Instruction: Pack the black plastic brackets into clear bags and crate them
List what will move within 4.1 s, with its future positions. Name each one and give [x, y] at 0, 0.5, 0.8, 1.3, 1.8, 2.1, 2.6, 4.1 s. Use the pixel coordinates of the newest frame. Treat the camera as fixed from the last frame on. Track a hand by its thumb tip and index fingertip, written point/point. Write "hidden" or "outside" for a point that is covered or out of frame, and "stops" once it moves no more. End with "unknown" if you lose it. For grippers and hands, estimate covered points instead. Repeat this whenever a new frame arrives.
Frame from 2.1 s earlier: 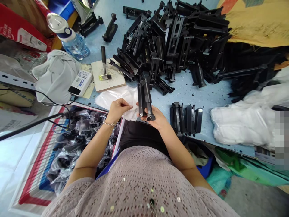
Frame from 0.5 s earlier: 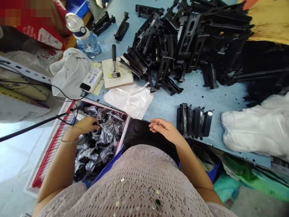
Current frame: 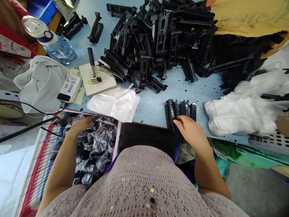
black plastic bracket: [172, 114] [157, 111] [128, 100] [126, 113] [128, 99] [129, 102] [135, 102] [153, 127]
clear plastic bag: hidden [127, 107] [124, 113] [119, 111] [123, 113] [123, 113] [123, 107] [148, 107]
left hand: [99, 121]/[91, 125] [127, 105]/[124, 106] [125, 107]/[122, 106] [116, 105]/[117, 96] [123, 107]/[117, 103] [126, 108]/[119, 105] [116, 111]/[124, 110] [139, 116]/[147, 104]
right hand: [175, 121]/[176, 119] [160, 118]/[159, 119] [133, 107]/[131, 108] [136, 119]/[133, 121] [133, 106]/[131, 108] [137, 110]/[133, 110] [142, 110]/[139, 112] [161, 131]/[156, 135]

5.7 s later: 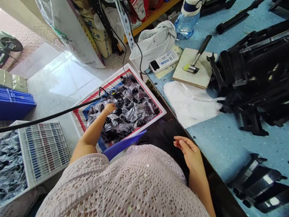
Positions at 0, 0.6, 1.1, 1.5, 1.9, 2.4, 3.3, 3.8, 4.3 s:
black plastic bracket: [253, 177] [253, 177] [241, 163] [215, 130] [197, 121] [212, 120] [205, 123] [113, 115] hidden
clear plastic bag: hidden [197, 112] [200, 114] [196, 116] [198, 118] [217, 120] [217, 122] [115, 115] hidden
left hand: [121, 107]/[119, 106] [195, 118]/[193, 119] [198, 113]/[197, 107] [194, 108]/[196, 107] [194, 113]/[206, 110] [198, 138]/[231, 146] [195, 136]/[215, 124] [118, 111]/[112, 114] unknown
right hand: [180, 140]/[177, 138] [214, 161]/[209, 154] [258, 174]/[250, 167] [229, 139]/[219, 130] [197, 131]/[204, 122] [209, 128]/[208, 123] [205, 130]/[200, 137] [213, 144]/[208, 140] [238, 167]/[234, 161]

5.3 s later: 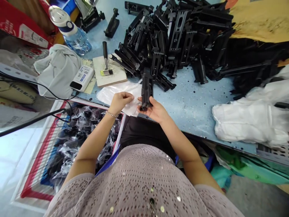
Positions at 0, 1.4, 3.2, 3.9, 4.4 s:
black plastic bracket: [165, 83] [165, 83] [165, 83] [166, 98] [167, 105]
left hand: [134, 98]/[133, 98] [124, 99]/[133, 94] unknown

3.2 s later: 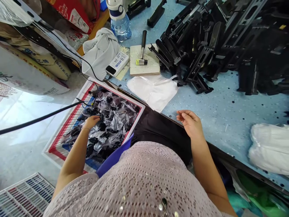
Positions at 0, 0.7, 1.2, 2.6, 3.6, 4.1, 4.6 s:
black plastic bracket: [200, 84] [206, 100] [216, 108] [199, 111] [237, 108] stops
black plastic bracket: hidden hidden [254, 73] [215, 92] [199, 102] [188, 93] [211, 100]
black plastic bracket: [248, 77] [248, 77] [248, 77] [248, 77] [248, 77] [248, 77] [236, 94]
right hand: [182, 113]/[181, 112] [212, 106]/[201, 109] [221, 110]/[210, 115] [213, 99]/[218, 91] [193, 119]/[187, 124] [236, 87]/[232, 84] [244, 108]/[229, 109]

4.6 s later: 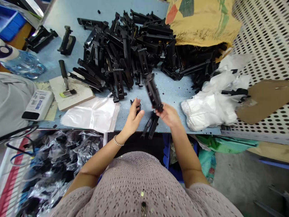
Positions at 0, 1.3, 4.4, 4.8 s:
black plastic bracket: [137, 107] [140, 121] stops
black plastic bracket: [154, 93] [136, 112] [137, 116] [137, 116]
black plastic bracket: [119, 84] [118, 83] [127, 110] [123, 117]
left hand: [144, 110]/[140, 99] [137, 116]/[133, 105] [130, 114]/[123, 104] [119, 110]/[121, 97]
right hand: [160, 103]/[156, 105] [119, 87]/[123, 86] unknown

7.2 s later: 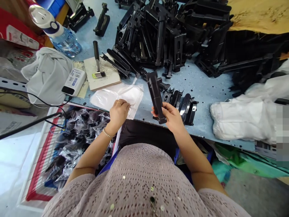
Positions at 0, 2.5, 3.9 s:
black plastic bracket: [167, 96] [154, 105] [138, 96]
clear plastic bag: hidden [125, 102] [131, 110]
left hand: [129, 106]/[129, 106] [89, 127]/[86, 133] [130, 108]/[131, 109]
right hand: [159, 108]/[156, 107] [163, 105]/[162, 101] [141, 105]/[137, 103]

